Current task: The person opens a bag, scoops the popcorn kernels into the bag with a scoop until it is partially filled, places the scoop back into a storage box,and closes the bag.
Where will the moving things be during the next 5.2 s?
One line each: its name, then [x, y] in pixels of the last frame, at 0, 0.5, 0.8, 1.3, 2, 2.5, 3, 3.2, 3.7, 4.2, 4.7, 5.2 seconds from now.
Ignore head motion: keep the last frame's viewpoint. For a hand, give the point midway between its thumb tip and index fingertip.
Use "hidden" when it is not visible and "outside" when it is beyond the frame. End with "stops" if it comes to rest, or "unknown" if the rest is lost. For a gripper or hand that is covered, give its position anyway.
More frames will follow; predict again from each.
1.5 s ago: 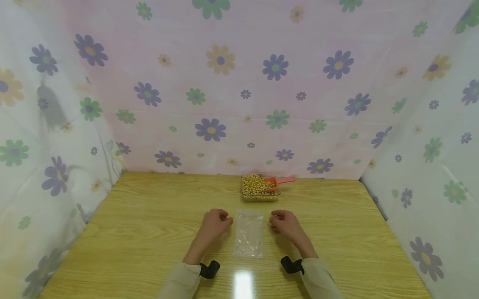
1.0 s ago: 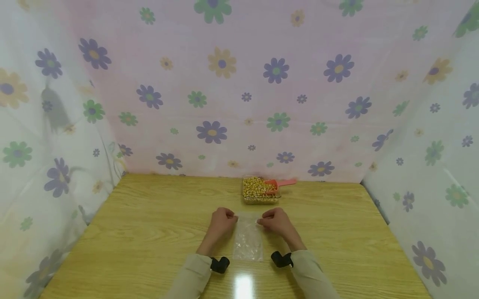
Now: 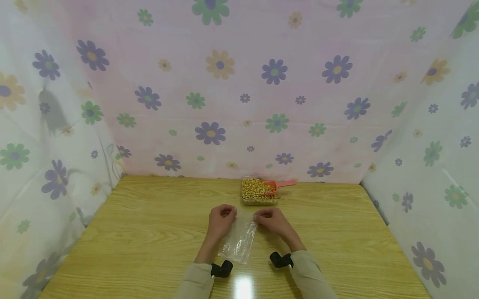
clear plastic zip bag: [240, 237] [241, 231] [242, 223] [242, 218] [241, 221] [237, 220] [241, 217] [240, 215] [240, 212] [239, 218] stops
left hand: [232, 210] [231, 205] [225, 202] [230, 208] [234, 207] [230, 208] [233, 205] [232, 205] [222, 209] [225, 206] [226, 209] [231, 204]
right hand: [250, 216] [246, 211] [246, 206] [245, 202] [235, 211] [232, 215] [234, 210] [237, 205] [248, 199] [239, 203] [244, 199] [241, 203]

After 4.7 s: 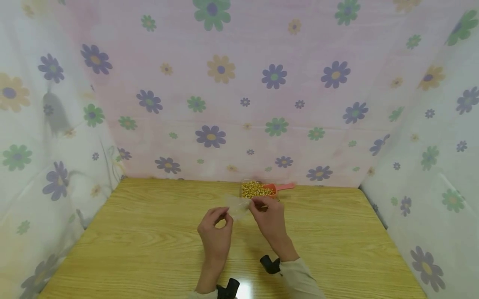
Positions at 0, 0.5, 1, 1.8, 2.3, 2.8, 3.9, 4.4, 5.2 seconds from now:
right hand: [244, 202] [241, 205] [239, 207] [260, 200] [287, 191] [282, 183] [284, 174] [284, 184] [288, 189]

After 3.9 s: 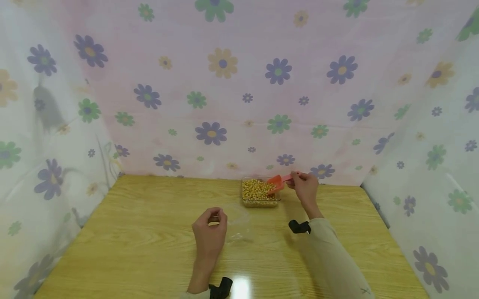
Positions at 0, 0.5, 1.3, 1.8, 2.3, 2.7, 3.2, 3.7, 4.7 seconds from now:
pink plastic scoop: [279, 183] [276, 187] [277, 188] [277, 187] [274, 190] [271, 193] [264, 202] [260, 205] [257, 209]
right hand: [286, 173] [286, 183] [289, 188] [289, 187] [288, 189] [286, 190] [279, 196] [277, 197] [273, 198]

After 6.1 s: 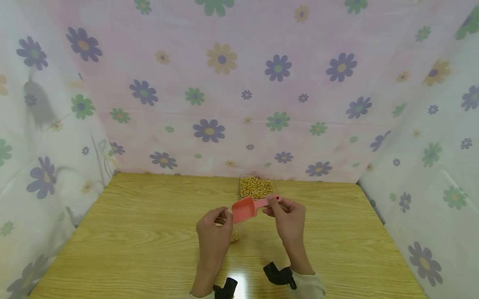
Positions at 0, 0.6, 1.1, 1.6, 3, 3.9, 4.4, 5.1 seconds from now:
pink plastic scoop: [250, 208] [271, 188] [275, 187] [273, 191] [272, 190] [270, 189] [264, 202] [259, 213]
right hand: [265, 196] [285, 181] [284, 183] [284, 188] [284, 191] [283, 191] [281, 202] [276, 211]

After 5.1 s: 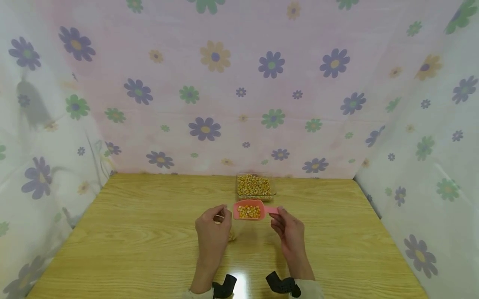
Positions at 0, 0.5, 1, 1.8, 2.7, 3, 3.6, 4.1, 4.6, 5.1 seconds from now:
pink plastic scoop: [256, 210] [255, 210] [254, 212] [250, 210] [252, 206] [260, 199] [273, 182] [270, 186] stops
right hand: [272, 208] [273, 205] [270, 208] [263, 200] [260, 197] [275, 190] [276, 176] [278, 178] [279, 183] [280, 187]

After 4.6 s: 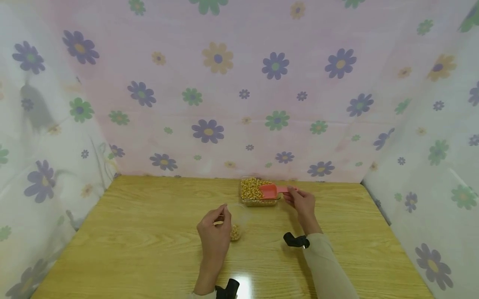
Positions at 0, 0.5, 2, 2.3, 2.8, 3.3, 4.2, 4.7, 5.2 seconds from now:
pink plastic scoop: [273, 192] [274, 193] [266, 195] [257, 208] [256, 217] [258, 213] stops
left hand: [223, 207] [225, 207] [224, 208] [225, 207] [226, 207] [231, 209] stops
right hand: [283, 187] [284, 190] [281, 195] [274, 205] [272, 213] [276, 209] [270, 209] [267, 210] [272, 208]

